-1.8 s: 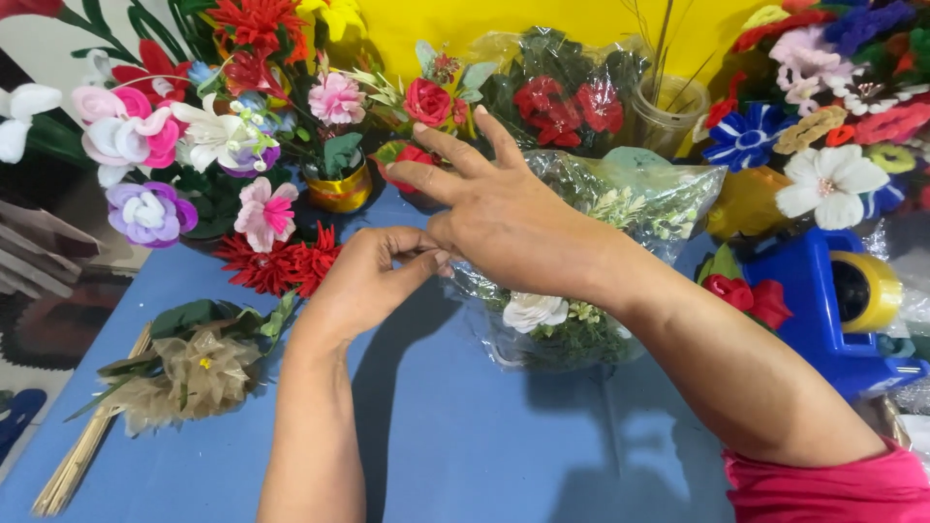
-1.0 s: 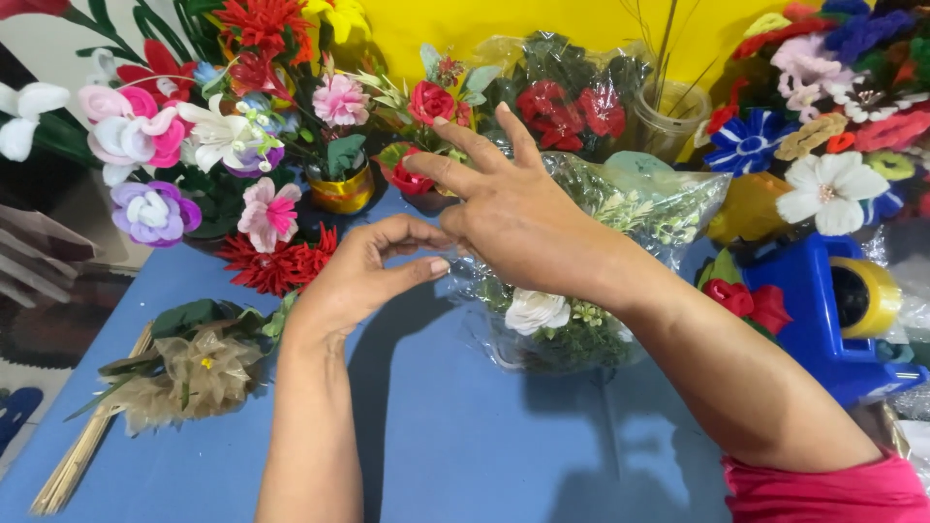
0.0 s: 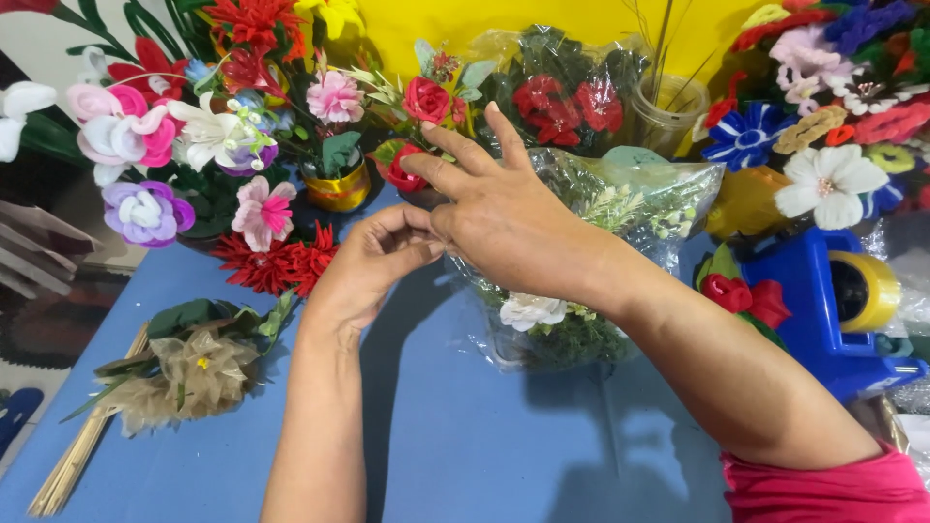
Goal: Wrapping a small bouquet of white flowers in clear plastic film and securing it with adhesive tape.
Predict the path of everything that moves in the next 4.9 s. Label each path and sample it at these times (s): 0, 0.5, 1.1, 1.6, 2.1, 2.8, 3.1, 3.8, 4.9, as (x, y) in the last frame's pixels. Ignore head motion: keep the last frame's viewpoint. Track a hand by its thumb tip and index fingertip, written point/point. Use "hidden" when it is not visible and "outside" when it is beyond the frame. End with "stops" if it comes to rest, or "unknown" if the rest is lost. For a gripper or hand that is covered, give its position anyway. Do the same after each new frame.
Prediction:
left hand: (444, 251)/(443, 231) (435, 249)/(437, 223) (430, 251)/(434, 227) (422, 236)/(426, 217) (434, 253)/(423, 236) (451, 270)/(436, 253) (455, 265)/(435, 253) (452, 262)/(446, 262) (452, 265)/(446, 261)
right hand: (447, 234)/(446, 234) (442, 242)/(427, 226) (467, 235)/(454, 237) (453, 247)/(458, 241) (456, 244)/(465, 237) (442, 244)/(458, 236) (449, 236)/(462, 245) (445, 253)/(448, 245) (837, 317)/(844, 263)

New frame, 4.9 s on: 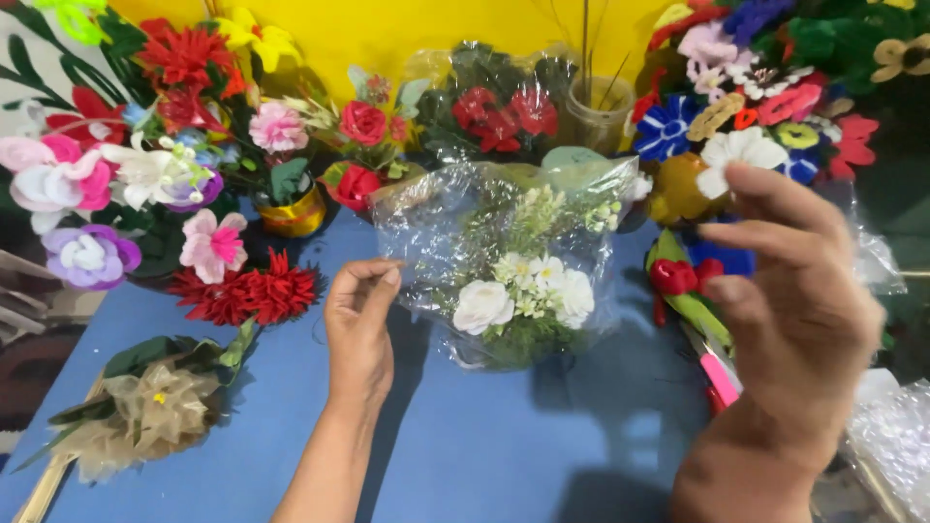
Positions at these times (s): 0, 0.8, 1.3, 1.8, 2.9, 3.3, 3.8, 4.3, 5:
left hand: (394, 275)/(388, 271) (339, 210)/(323, 171) (389, 222)/(384, 176) (407, 231)/(404, 192) (304, 242)/(289, 200) (275, 248)/(260, 199) (273, 254)/(258, 204) (280, 251)/(267, 203) (288, 258)/(276, 213)
right hand: (708, 282)/(712, 233) (715, 207)/(713, 177) (767, 211)/(763, 187) (829, 220)/(833, 198) (896, 226)/(899, 205) (867, 276)/(861, 280) (820, 302)/(825, 308) (806, 288)/(823, 280) (855, 255)/(833, 283)

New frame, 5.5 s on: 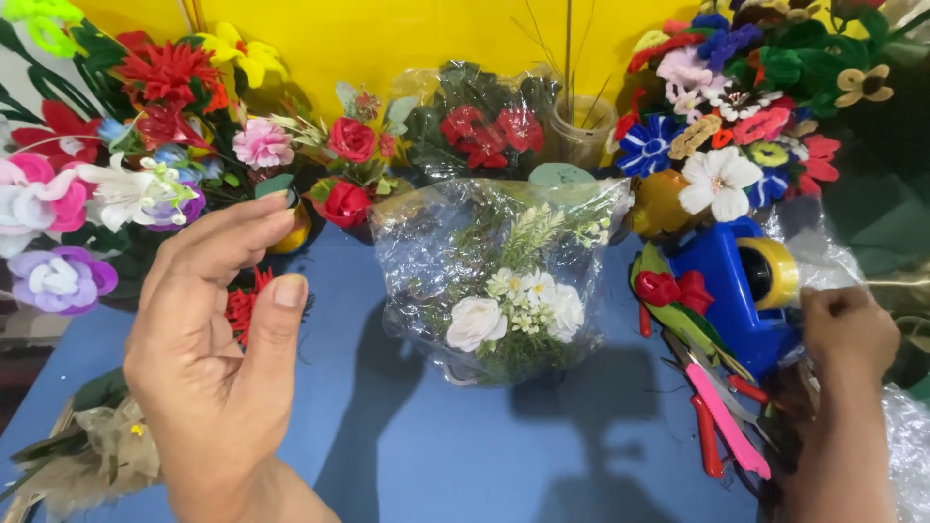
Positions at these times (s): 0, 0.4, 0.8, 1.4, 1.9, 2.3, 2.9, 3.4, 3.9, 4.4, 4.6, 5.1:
strip of clear adhesive tape: (804, 276) (803, 316) (801, 313) (805, 320) (801, 319) (806, 324) (813, 328) (810, 331) stops
left hand: (286, 269)/(279, 226) (281, 262)/(270, 216) (275, 258)/(272, 213) (273, 257)/(272, 213) (289, 249)/(292, 209) (291, 247)/(292, 205) (306, 242)/(306, 202) (317, 237)/(318, 201) (327, 236)/(325, 199) (338, 233)/(333, 199) (341, 235)/(336, 198) (349, 234)/(347, 201)
right hand: (812, 287)/(819, 307) (823, 322)/(830, 338) (821, 306)/(824, 342) (827, 310)/(828, 329) (811, 317)/(815, 337) (814, 324)/(811, 349) (815, 330)/(820, 344) (810, 337)/(809, 358) (809, 333)/(821, 345) (811, 333)/(814, 346) stops

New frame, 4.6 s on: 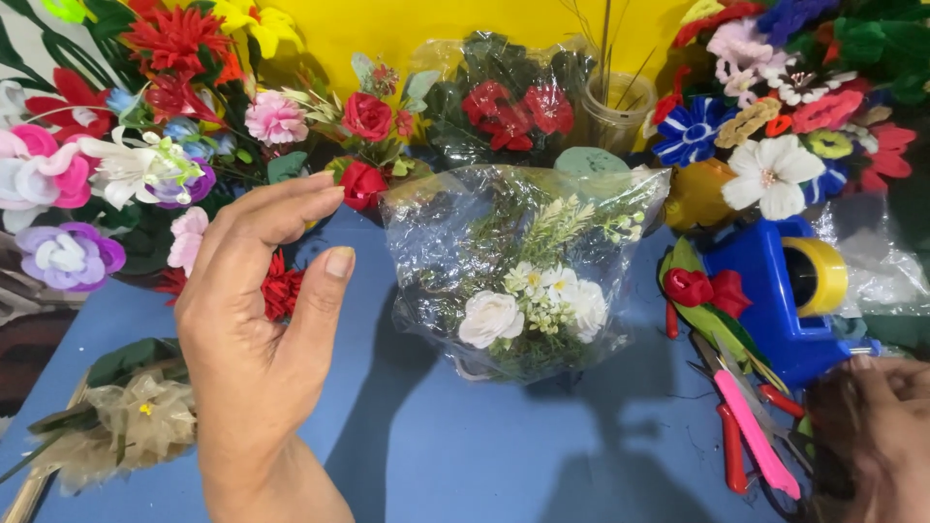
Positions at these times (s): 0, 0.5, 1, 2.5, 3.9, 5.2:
left hand: (338, 243)/(335, 199) (349, 240)/(349, 202) (350, 241)/(345, 203) (358, 237)/(352, 202) (360, 240)/(355, 202) (364, 240)/(360, 204)
right hand: (856, 350)/(852, 365) (857, 352)/(855, 368) (858, 357)/(871, 367) (859, 350)/(854, 363) (858, 351)/(859, 360) (859, 348)/(854, 370)

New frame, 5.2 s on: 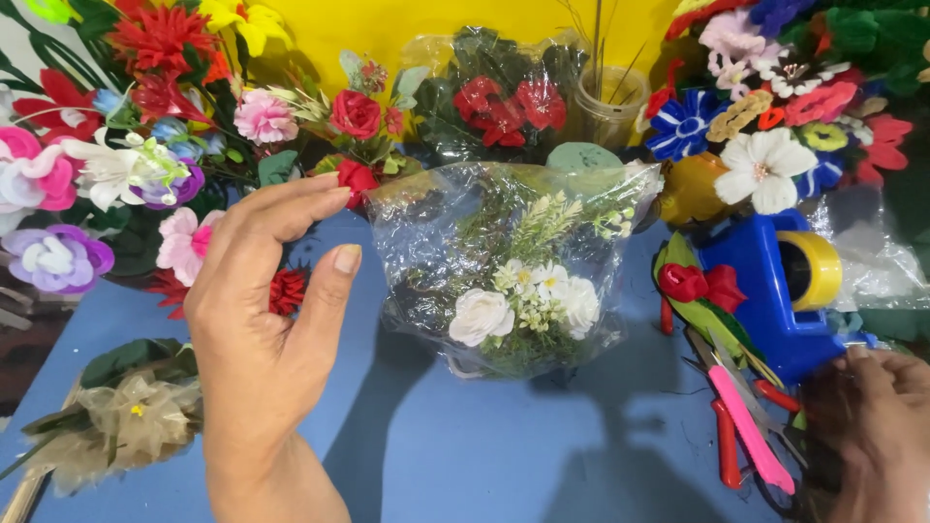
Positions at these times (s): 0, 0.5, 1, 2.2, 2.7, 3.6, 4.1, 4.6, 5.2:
strip of clear adhesive tape: (854, 347) (857, 345) (856, 347) (576, 224) (517, 259) (544, 263) (546, 255) (545, 260) hidden
left hand: (344, 240)/(341, 203) (339, 240)/(335, 200) (337, 242)/(333, 202) (512, 298)/(519, 241) (499, 268)/(505, 265) (523, 276)/(528, 277) (520, 275)/(525, 277) (535, 281)/(537, 264) (358, 235)/(334, 173)
right hand: (856, 342)/(851, 364) (860, 348)/(864, 358) (861, 347)/(862, 358) (578, 284)/(597, 221) (543, 304)/(532, 261) (554, 260)/(561, 242) (596, 242)/(582, 229) (564, 253)/(567, 248) (820, 185)/(846, 164)

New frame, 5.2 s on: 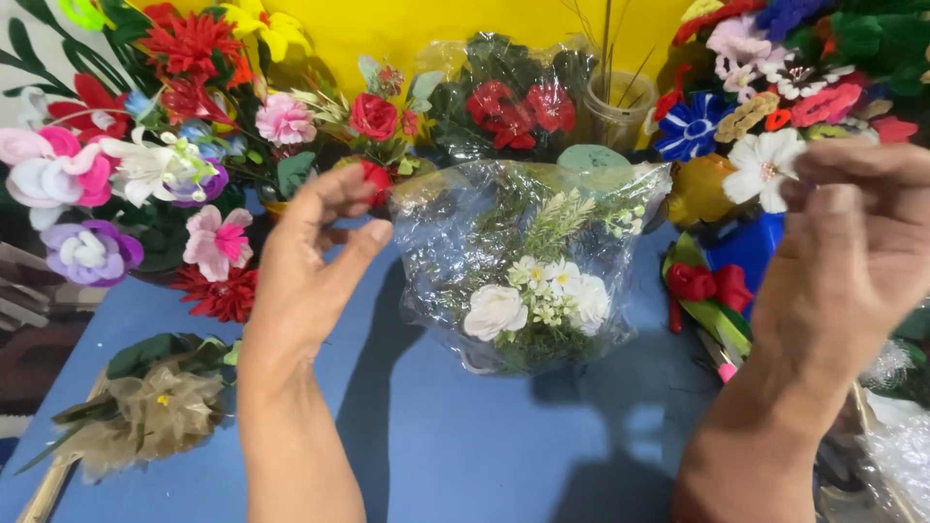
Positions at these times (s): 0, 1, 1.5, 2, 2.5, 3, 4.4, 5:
strip of clear adhesive tape: hidden (390, 196) (392, 186) (403, 192) (410, 187) (412, 187) (419, 190) (421, 190)
left hand: (381, 228)/(357, 168) (417, 241)/(405, 220) (418, 240)/(400, 227) (397, 212)/(400, 213) (421, 221)/(415, 207) (410, 202)/(406, 193) (412, 209)/(411, 191) (416, 209)/(409, 181)
right hand: (826, 176)/(851, 156) (432, 195)/(385, 177) (429, 187)/(388, 166) (422, 194)/(384, 173) (423, 192)/(407, 147) (422, 175)/(408, 147) (436, 182)/(428, 166) (440, 191)/(429, 167)

